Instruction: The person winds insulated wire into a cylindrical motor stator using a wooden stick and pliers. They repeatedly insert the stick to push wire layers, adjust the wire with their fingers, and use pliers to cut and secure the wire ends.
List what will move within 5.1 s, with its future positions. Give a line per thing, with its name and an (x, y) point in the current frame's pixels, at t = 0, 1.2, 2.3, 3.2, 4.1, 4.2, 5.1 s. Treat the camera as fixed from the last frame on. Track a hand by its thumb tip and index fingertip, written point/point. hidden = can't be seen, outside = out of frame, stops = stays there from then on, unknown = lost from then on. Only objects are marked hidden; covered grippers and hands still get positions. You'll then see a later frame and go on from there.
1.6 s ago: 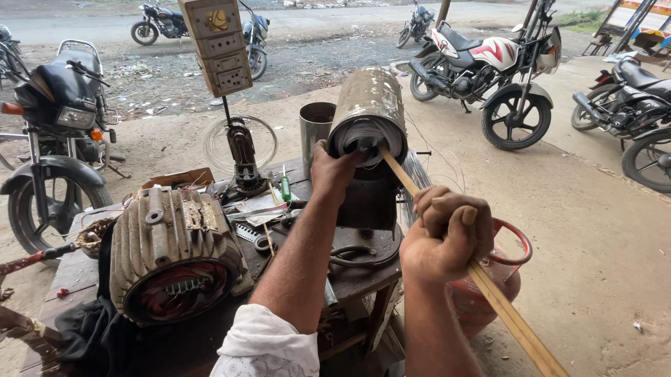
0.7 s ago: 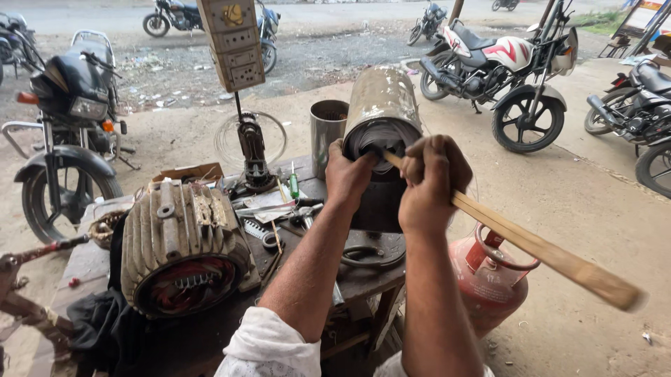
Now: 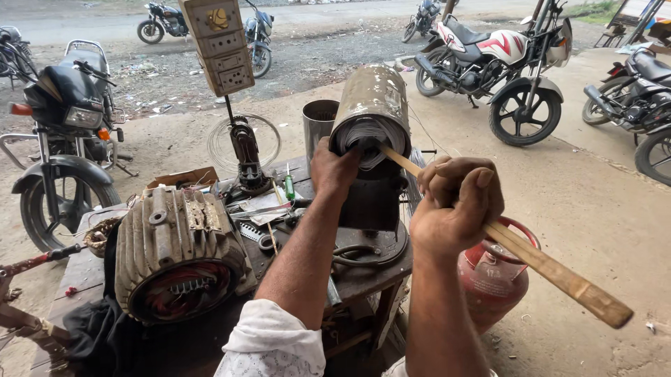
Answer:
flat wooden stick: (482, 222) (466, 241) (441, 195) (427, 188) (436, 180) (461, 205) (442, 274)
right hand: (493, 175)/(448, 176) (467, 182)/(432, 189) (435, 132)/(410, 151) (426, 126)/(405, 147) (429, 125)/(412, 147) (450, 145)/(432, 165) (461, 216)/(432, 229)

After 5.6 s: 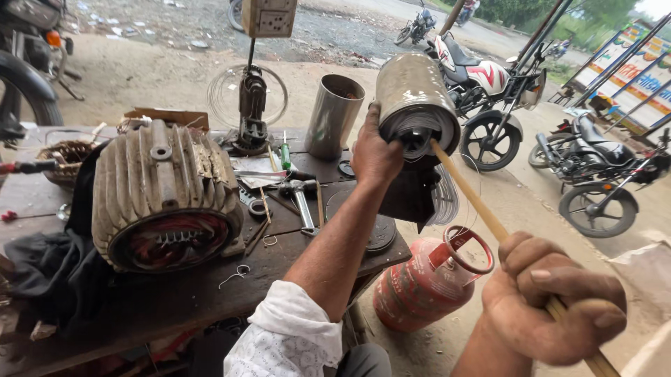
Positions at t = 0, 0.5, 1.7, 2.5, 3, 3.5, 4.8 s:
flat wooden stick: (508, 246) (483, 231) (274, 205) (284, 183) stops
cylindrical motor stator: (416, 105) (435, 104) (412, 111) (401, 101) (398, 102) (402, 103) (401, 111)
left hand: (396, 145)/(374, 102) (412, 147)/(391, 106) (255, 335)/(254, 319) (371, 158)/(405, 126) (378, 145)/(401, 123) (383, 158)/(402, 131) (379, 151)/(384, 140)
right hand: (604, 312)/(549, 278) (485, 184)/(464, 190) (274, 212)/(268, 197) (415, 164)/(416, 153) (410, 165)/(413, 161) (417, 167)/(417, 165) (417, 153)/(415, 157)

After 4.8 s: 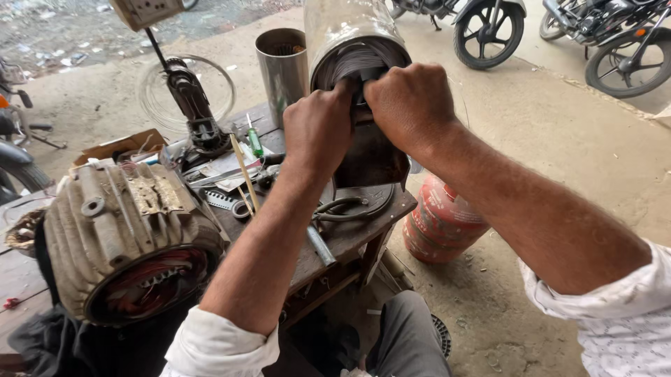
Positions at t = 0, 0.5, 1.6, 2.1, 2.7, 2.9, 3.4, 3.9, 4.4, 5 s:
cylindrical motor stator: (356, 47) (355, 38) (353, 42) (350, 43) (340, 47) (338, 46) (362, 48) (359, 40) (362, 44) (360, 46)
dark metal swivel stand: (372, 159) (372, 159) (372, 159) (358, 157) (332, 152) (350, 112) (379, 159) stops
coil of white insulated wire: (415, 165) (415, 165) (415, 165) (407, 148) (399, 131) (335, 170) (309, 139) stops
left hand: (342, 107)/(343, 93) (350, 115)/(349, 82) (362, 100)/(349, 83) (358, 113)/(314, 80) (290, 155)/(252, 93) (216, 84)/(176, 64) (340, 95)/(297, 28) (354, 74)/(297, 34) (343, 76)/(279, 15) (334, 82)/(303, 26)
right hand: (385, 94)/(384, 100) (390, 102)/(389, 104) (363, 88)/(380, 81) (357, 95)/(381, 86) (505, 187)/(522, 177) (578, 225)/(584, 223) (467, 205)/(469, 196) (357, 125)/(359, 114) (354, 130)/(352, 93) (355, 118)/(350, 118)

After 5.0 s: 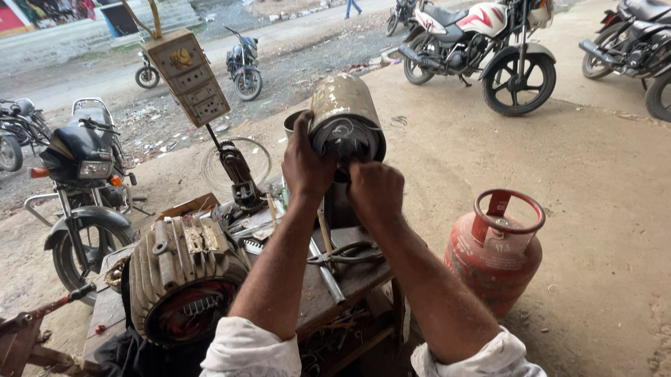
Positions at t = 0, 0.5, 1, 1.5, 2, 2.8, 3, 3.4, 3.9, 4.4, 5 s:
flat wooden stick: (275, 215) (275, 215) (273, 242) (336, 301) (414, 287) (445, 270) (506, 229) (453, 197) (457, 194) (475, 249) (425, 196)
cylindrical motor stator: (346, 120) (346, 128) (346, 128) (346, 128) (346, 128) (346, 128) (346, 128) (343, 119) (340, 122) (348, 122) (360, 116)
dark metal swivel stand: (341, 207) (341, 207) (341, 207) (341, 207) (341, 207) (341, 207) (341, 207) (341, 207) (341, 207) (341, 207) (366, 198)
left hand: (338, 147)/(310, 111) (279, 231)/(269, 223) (304, 280)/(287, 249) outside (369, 376)/(370, 366) (350, 313)/(350, 266) (322, 211)/(291, 169) (330, 153)/(300, 122) (319, 156)/(296, 123) (332, 155)/(303, 123) (362, 156)/(333, 123)
right hand: (358, 173)/(355, 173) (367, 272)/(368, 264) (361, 341)/(361, 332) (331, 317)/(324, 295) (410, 277)/(438, 242) (441, 260)/(440, 248) (643, 261)/(621, 251) (440, 193)/(420, 176) (442, 181)/(398, 189) (534, 256)/(471, 227) (449, 172)/(411, 152)

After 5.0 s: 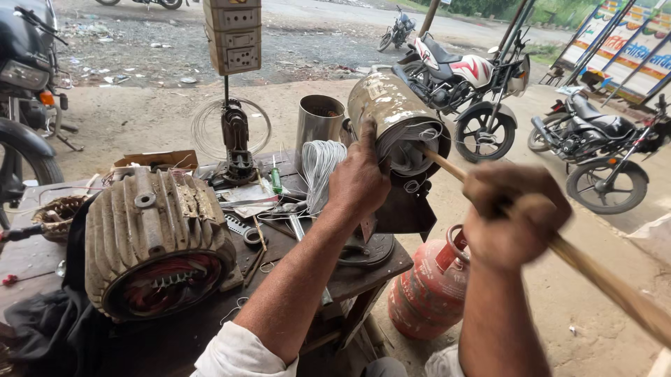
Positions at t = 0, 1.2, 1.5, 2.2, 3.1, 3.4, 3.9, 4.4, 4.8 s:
flat wooden stick: (529, 230) (524, 226) (507, 217) (503, 233) (534, 236) (529, 224) (499, 209) (463, 174) (510, 258)
dark metal swivel stand: (401, 207) (382, 193) stops
left hand: (386, 162)/(366, 118) (413, 216)/(418, 197) (415, 224)/(415, 216) (416, 223)/(415, 213) (408, 227)/(406, 216) (411, 226)/(408, 218) (411, 223)/(409, 215) (410, 218)/(407, 212) (407, 237)/(409, 225)
right hand: (542, 211)/(484, 178) (597, 226)/(503, 202) (506, 172)/(462, 171) (538, 217)/(477, 192) (593, 216)/(502, 207) (539, 179)/(495, 197) (480, 158)/(445, 169) (449, 130)/(417, 143) (515, 210)/(459, 208)

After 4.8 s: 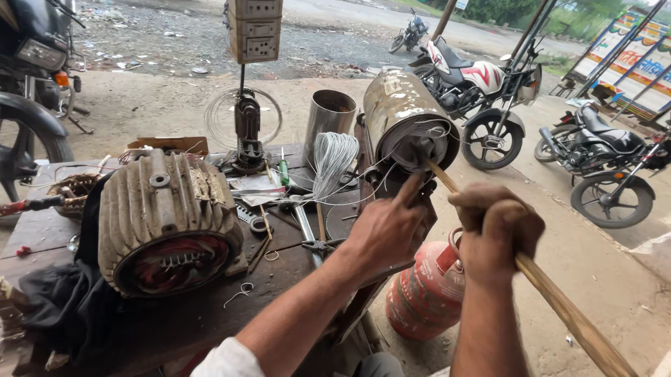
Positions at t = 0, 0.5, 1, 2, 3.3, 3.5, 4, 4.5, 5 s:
flat wooden stick: (514, 257) (533, 249) (471, 253) (453, 242) (521, 275) (531, 287) (519, 272) (458, 245) (472, 266)
cylindrical motor stator: (409, 120) (410, 121) (410, 121) (410, 121) (410, 121) (410, 120) (390, 115) stops
dark metal swivel stand: (390, 191) (390, 191) (390, 191) (390, 191) (390, 191) (386, 200) (370, 201) (379, 199) (407, 201)
left hand: (412, 234)/(414, 222) (431, 238)/(435, 223) (437, 255)/(437, 239) (425, 241)/(446, 217) (395, 211)/(392, 192) (382, 153)/(350, 111) (360, 135)/(338, 116) (358, 141)/(339, 120) (359, 135)/(337, 114)
right hand: (522, 209)/(466, 206) (556, 218)/(480, 206) (518, 275)/(446, 264) (476, 332)/(436, 287) (659, 370)/(555, 321) (579, 295)/(509, 256) (544, 261)/(484, 228) (476, 214)/(420, 210) (499, 250)/(446, 229)

